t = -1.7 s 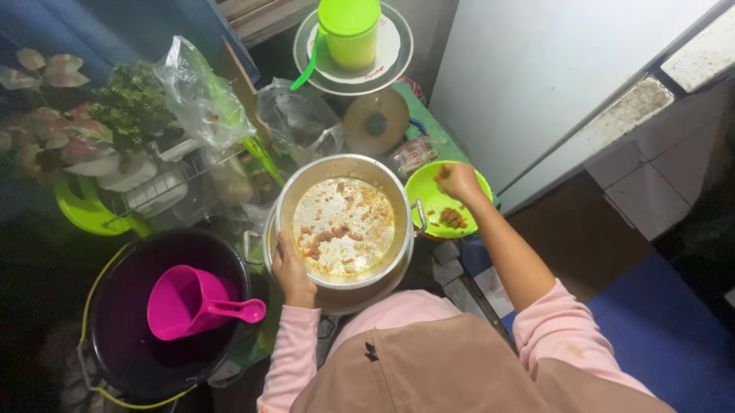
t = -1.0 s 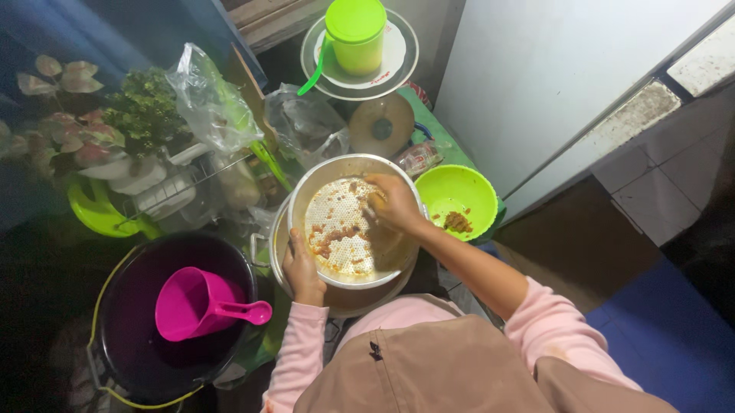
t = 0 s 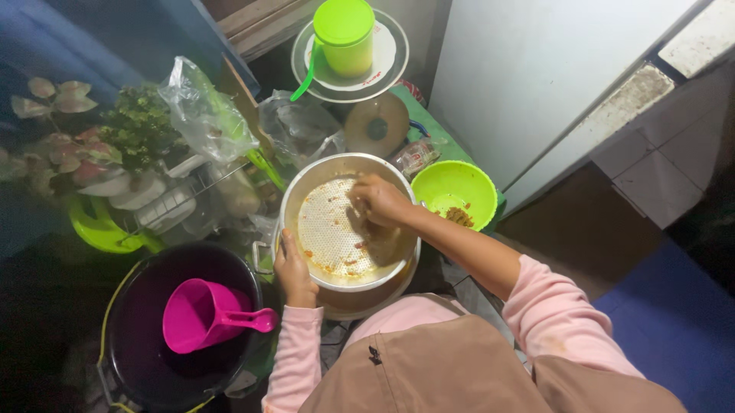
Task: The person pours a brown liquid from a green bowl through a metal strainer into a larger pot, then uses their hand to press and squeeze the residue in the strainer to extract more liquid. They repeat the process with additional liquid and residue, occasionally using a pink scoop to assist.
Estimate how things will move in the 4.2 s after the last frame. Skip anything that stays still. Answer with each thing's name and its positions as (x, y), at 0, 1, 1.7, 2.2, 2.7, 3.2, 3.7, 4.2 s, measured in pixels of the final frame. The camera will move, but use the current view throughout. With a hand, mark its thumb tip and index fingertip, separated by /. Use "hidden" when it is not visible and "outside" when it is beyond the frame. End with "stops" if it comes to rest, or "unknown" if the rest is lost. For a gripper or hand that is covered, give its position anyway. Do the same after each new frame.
right hand: (367, 207)/(353, 202) (347, 271)/(347, 270) (378, 255)/(375, 254) (376, 260)/(366, 251) (330, 263)/(326, 268) (335, 240)/(336, 230) (331, 235)/(336, 229) (324, 229)/(329, 226)

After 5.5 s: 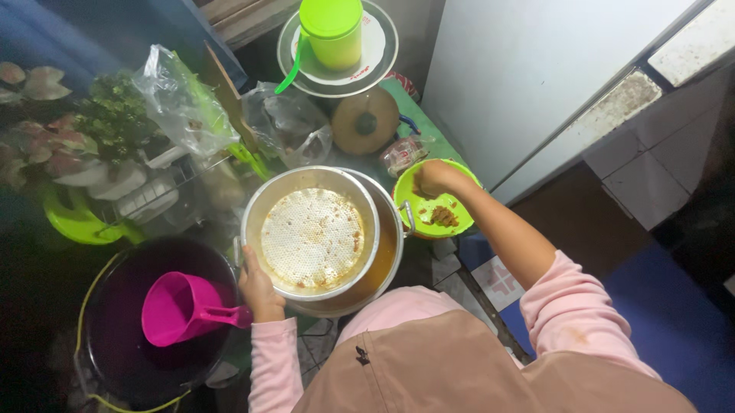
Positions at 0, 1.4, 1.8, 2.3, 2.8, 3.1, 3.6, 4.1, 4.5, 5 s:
round metal strainer: (311, 233) (323, 239) (314, 251) (314, 252) (316, 241) (350, 214) (352, 213) (321, 233) (319, 221) (317, 231)
left hand: (245, 249)/(255, 242) (273, 273)/(277, 268) (265, 285)/(272, 279) (273, 283)/(275, 278) (270, 269)/(271, 259) (298, 236)/(301, 226) (320, 249)/(307, 233) (304, 267)/(287, 255) (300, 266)/(295, 259) (292, 272)/(287, 262)
right hand: (426, 188)/(422, 192) (340, 233)/(338, 230) (329, 247)/(327, 246) (269, 258)/(263, 252) (349, 189)/(346, 180) (397, 175)/(392, 159) (386, 171)/(384, 153) (266, 241)/(258, 232) (211, 317)/(216, 292) (197, 299)/(205, 301)

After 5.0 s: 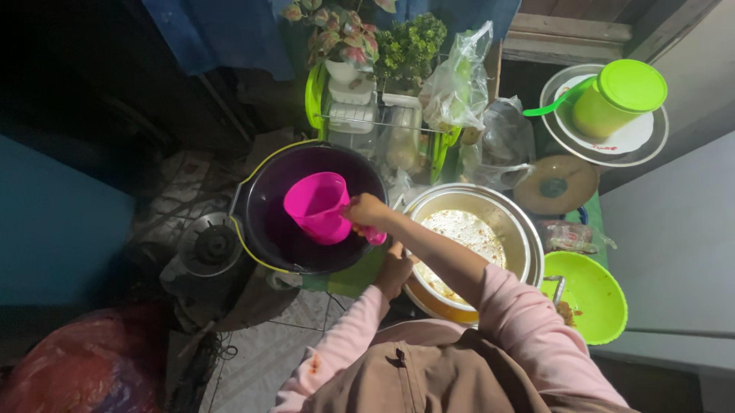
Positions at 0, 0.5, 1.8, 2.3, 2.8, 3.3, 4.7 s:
round metal strainer: (465, 244) (373, 239) (287, 197) (289, 192) (291, 175) (338, 153) (550, 225)
pink plastic scoop: (320, 209) (323, 138) (372, 219) (384, 215) (352, 214) (416, 188) (659, 299)
left hand: (418, 256)/(417, 245) (316, 255)/(318, 244) (246, 240)/(232, 220) (248, 234)/(235, 215) (250, 219)/(236, 196) (285, 193)/(277, 169) (499, 239)/(496, 212)
right hand: (342, 212)/(344, 219) (367, 140)/(364, 143) (331, 226)/(324, 212) (329, 224)/(327, 205) (359, 214)/(355, 212) (437, 222)/(432, 212) (686, 364)/(680, 344)

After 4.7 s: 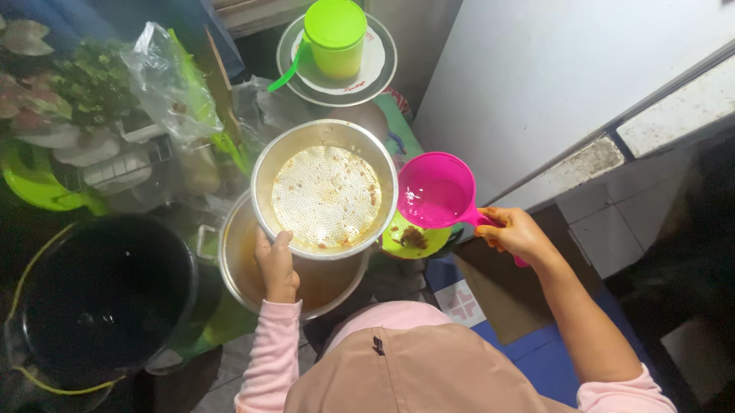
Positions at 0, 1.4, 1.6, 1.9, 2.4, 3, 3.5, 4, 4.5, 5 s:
round metal strainer: (325, 190) (335, 204) (334, 204) (334, 203) (332, 204) (331, 204) (332, 204) (330, 204) stops
pink plastic scoop: (439, 192) (461, 203) (462, 204) (464, 203) (467, 201) (470, 195) (470, 190) (467, 184) (456, 180) (444, 185)
left hand: (290, 233)/(275, 210) (311, 250)/(292, 229) (310, 250)/(290, 229) (310, 250)/(291, 229) (310, 251)/(291, 230) (308, 252)/(290, 232) (308, 252)/(289, 232) stops
right hand: (477, 230)/(472, 214) (502, 229)/(496, 210) (503, 230)/(498, 211) (506, 230)/(499, 212) (509, 227)/(501, 210) (509, 223)/(501, 206) (509, 219)/(499, 205) (508, 217)/(495, 205) (503, 223)/(486, 209) (493, 231)/(479, 217)

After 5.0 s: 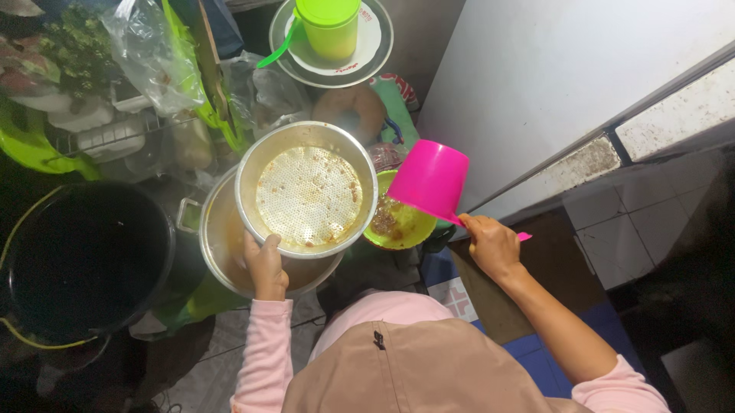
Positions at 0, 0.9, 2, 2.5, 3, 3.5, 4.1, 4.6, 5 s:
round metal strainer: (307, 190) (197, 231) outside outside (23, 246) (237, 185) (319, 192) (306, 215) (302, 218)
pink plastic scoop: (432, 181) (313, 154) (102, 265) (131, 279) stops
left hand: (279, 237)/(262, 214) (184, 292)/(160, 277) outside outside outside (198, 247)/(178, 224) (291, 244)/(269, 221) (284, 265)/(263, 245) (279, 266)/(260, 246)
right hand: (476, 233)/(463, 218) (359, 198)/(352, 183) (137, 276)/(137, 266) (80, 292)/(49, 251) (113, 257)/(77, 196) (294, 206)/(300, 148) (413, 191)/(418, 158) (389, 231)/(386, 210) (394, 213)/(391, 207)

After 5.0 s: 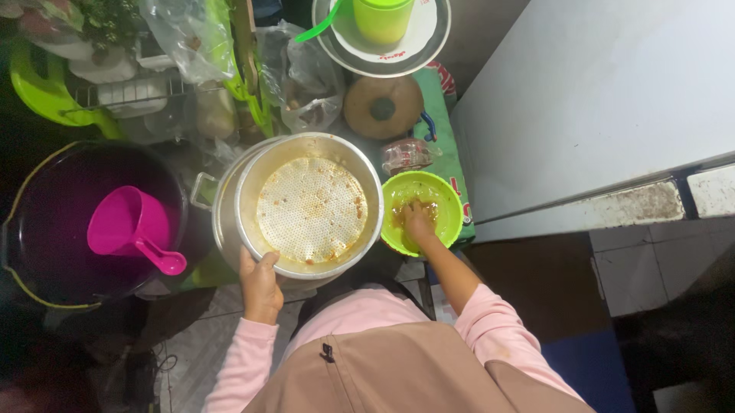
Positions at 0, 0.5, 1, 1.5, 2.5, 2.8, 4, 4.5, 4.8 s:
round metal strainer: (309, 206) (321, 204) (317, 202) (294, 194) (246, 184) (238, 175) (230, 175) stops
lime green plastic bowl: (420, 213) (420, 213) (420, 213) (412, 212) (463, 191) (437, 205) (308, 279) (297, 286) (297, 286)
left hand: (277, 253)/(261, 228) (289, 249)/(274, 223) (285, 248)/(269, 224) (275, 246)/(264, 233) (243, 237)/(246, 225) (239, 228)/(251, 217) (224, 231)/(238, 225) (233, 231)/(244, 229) (230, 231)/(239, 230)
right hand: (404, 212)/(403, 205) (411, 221)/(415, 212) (418, 214)/(412, 206) (438, 209)/(456, 195) (502, 188)/(507, 181) (478, 196)/(481, 188) (336, 254)/(342, 241) (271, 302)/(268, 266) (277, 311)/(274, 273)

